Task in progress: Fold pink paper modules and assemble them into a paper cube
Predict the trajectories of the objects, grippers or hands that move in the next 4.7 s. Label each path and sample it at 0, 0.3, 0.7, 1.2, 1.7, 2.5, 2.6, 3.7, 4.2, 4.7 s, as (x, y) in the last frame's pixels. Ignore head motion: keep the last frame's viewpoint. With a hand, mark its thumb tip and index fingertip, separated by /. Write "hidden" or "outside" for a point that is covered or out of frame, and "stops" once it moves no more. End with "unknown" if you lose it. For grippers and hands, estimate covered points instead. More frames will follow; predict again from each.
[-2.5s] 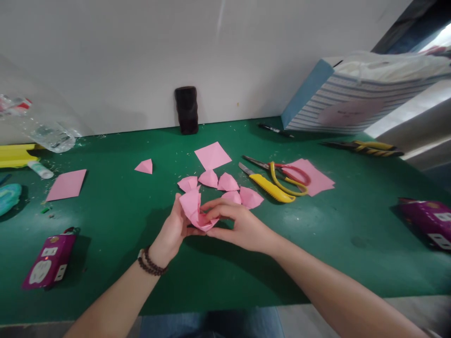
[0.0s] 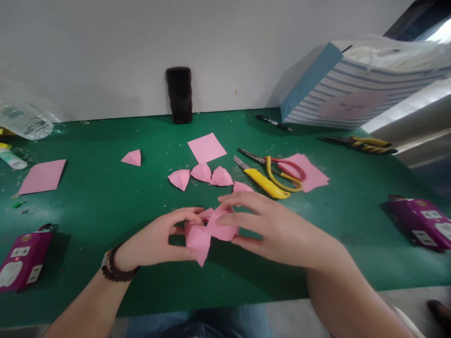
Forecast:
pink paper cube assembly: (199, 237) (199, 235) (199, 235) (201, 242) (202, 242) (200, 197) (200, 198) (200, 220) (196, 220) (200, 222)
folded pink paper module: (222, 225) (222, 227) (222, 228) (222, 236) (219, 238) (212, 199) (212, 202) (207, 222) stops
left hand: (200, 257)/(208, 225) (200, 255)/(208, 226) (200, 256)/(209, 227) (200, 265)/(203, 231) (200, 266)/(204, 232) (210, 222)/(198, 212) (215, 233)/(196, 214) (190, 219)/(201, 205) (189, 219)/(197, 210) (195, 222)/(204, 208)
right hand: (232, 231)/(222, 229) (231, 233)/(221, 229) (229, 233)/(218, 228) (227, 246)/(216, 235) (225, 248)/(214, 238) (209, 216)/(212, 186) (213, 215)/(210, 189) (209, 226)/(198, 214) (212, 223)/(205, 215) (210, 224)/(204, 217)

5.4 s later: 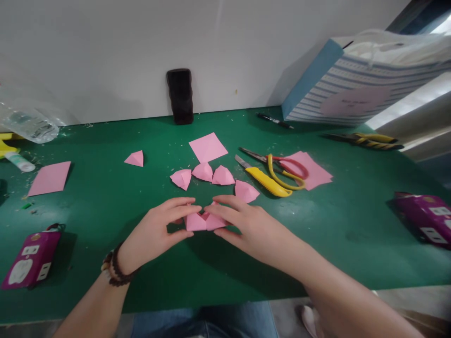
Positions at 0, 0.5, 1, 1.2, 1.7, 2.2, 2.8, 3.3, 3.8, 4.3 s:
pink paper cube assembly: (204, 222) (204, 220) (207, 219) (207, 219) (207, 219) (207, 219) (198, 210) (203, 237) (191, 237) (199, 219)
folded pink paper module: (181, 178) (181, 178) (181, 178) (181, 178) (180, 176) (232, 189) (224, 184) (229, 182) (228, 190) (230, 192)
left hand: (191, 228)/(202, 209) (196, 228)/(204, 205) (198, 234)/(205, 203) (196, 247)/(198, 199) (183, 180)/(180, 166) (225, 203)/(249, 182) (179, 210)/(174, 191) (217, 234)/(195, 194) (193, 274)/(158, 226) (194, 238)/(179, 196)
right hand: (220, 227)/(205, 211) (217, 228)/(204, 204) (218, 231)/(211, 198) (235, 190)/(229, 179) (230, 181)/(225, 180) (237, 195)/(229, 180) (231, 176)/(223, 170) (237, 179)/(228, 171) (239, 200)/(227, 181) (230, 195)/(219, 182)

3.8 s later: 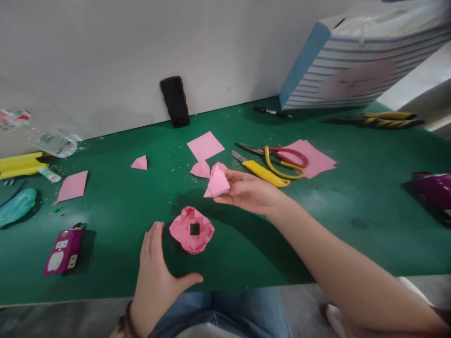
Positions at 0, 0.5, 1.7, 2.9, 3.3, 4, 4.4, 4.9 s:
pink paper cube assembly: (192, 230) (197, 213) (201, 201) (200, 210) (196, 211) (197, 208) (201, 207) (195, 207)
folded pink paper module: (217, 184) (219, 185) (210, 194) hidden hidden hidden hidden hidden
folded pink paper module: (233, 182) (233, 182) (233, 182) (233, 182) (238, 183) (221, 185) (220, 188) (221, 191)
left hand: (195, 263)/(160, 220) (194, 230)/(178, 193) (201, 217)/(192, 181) (188, 222)/(199, 193) (186, 229)/(196, 196) (189, 213)/(193, 195) (205, 231)/(192, 190) (205, 219)/(192, 195)
right hand: (227, 192)/(217, 176) (218, 188)/(210, 177) (213, 200)/(206, 180) (233, 173)/(227, 170) (241, 188)/(238, 179) (219, 191)/(215, 174) (216, 195)/(214, 174) (218, 201)/(213, 178)

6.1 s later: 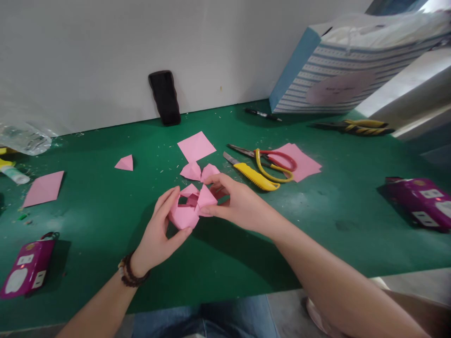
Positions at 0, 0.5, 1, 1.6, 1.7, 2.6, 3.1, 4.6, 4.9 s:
pink paper cube assembly: (185, 208) (186, 209) (188, 209) (190, 210) (190, 211) (195, 214) (194, 216) stops
left hand: (188, 224)/(181, 189) (189, 225)/(181, 189) (190, 227)/(181, 189) (190, 230)/(183, 190) (190, 230)/(183, 189) (186, 200)/(189, 181) (185, 200)/(190, 189) (185, 204)/(192, 197) (184, 203)/(192, 200)
right hand: (200, 211)/(203, 186) (199, 210)/(200, 187) (204, 204)/(198, 188) (204, 209)/(193, 195) (204, 209)/(193, 193) (208, 207)/(197, 190) (203, 210)/(194, 196) (202, 212)/(202, 203) (200, 218)/(198, 202)

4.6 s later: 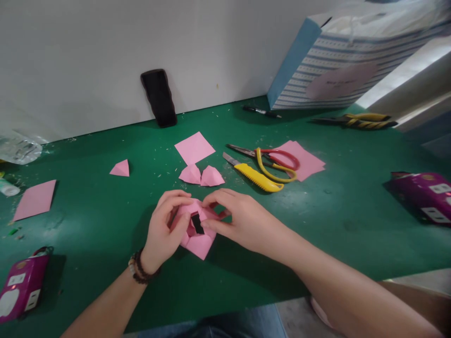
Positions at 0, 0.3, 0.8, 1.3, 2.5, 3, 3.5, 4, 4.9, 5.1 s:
pink paper cube assembly: (197, 228) (196, 228) (193, 224) (187, 217) (189, 216) (195, 220) (197, 220) (195, 223) (192, 208) (194, 209)
left hand: (185, 212)/(193, 205) (185, 211)/(193, 207) (181, 207)/(188, 202) (173, 203)/(177, 200) (179, 210)/(184, 200) (183, 215)/(191, 205) (184, 217)/(194, 205) (184, 212)/(186, 201) (180, 212)/(182, 193) (183, 215)/(181, 189)
right hand: (205, 220)/(204, 211) (203, 227)/(200, 209) (203, 220)/(196, 207) (198, 248)/(192, 192) (198, 234)/(188, 197) (201, 211)/(194, 199) (203, 210)/(195, 200) (201, 215)/(194, 204) (202, 219)/(199, 186) (204, 221)/(198, 181)

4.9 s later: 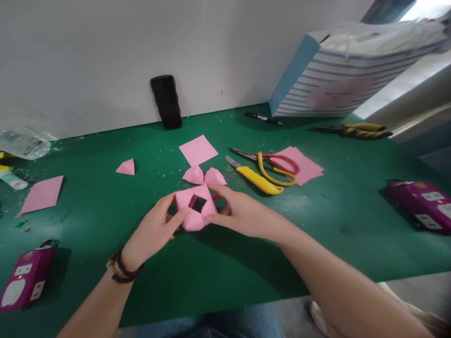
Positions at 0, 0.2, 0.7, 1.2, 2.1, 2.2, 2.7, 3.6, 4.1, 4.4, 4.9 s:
pink paper cube assembly: (196, 207) (198, 207) (197, 210) (197, 223) (193, 226) (192, 226) (191, 220) (193, 217) stops
folded pink paper module: (215, 177) (215, 177) (215, 177) (215, 177) (219, 194) (216, 210) (213, 225) (216, 225) (216, 224) (216, 224) (220, 228)
left hand: (184, 209)/(186, 192) (187, 212)/(186, 188) (188, 215)/(178, 209) (195, 230)/(191, 194) (193, 250)/(194, 200) (189, 257)/(193, 199) (189, 243)/(191, 196) (191, 239)/(189, 195) (192, 237)/(197, 213) (194, 238)/(196, 219) (196, 239)/(197, 219)
right hand: (205, 217)/(203, 186) (207, 218)/(202, 181) (212, 228)/(200, 189) (218, 240)/(197, 197) (222, 202)/(218, 184) (218, 222)/(211, 202) (217, 236)/(212, 218) (217, 242)/(218, 220) (217, 239)/(218, 219) (215, 240)/(211, 217) (219, 241)/(212, 221)

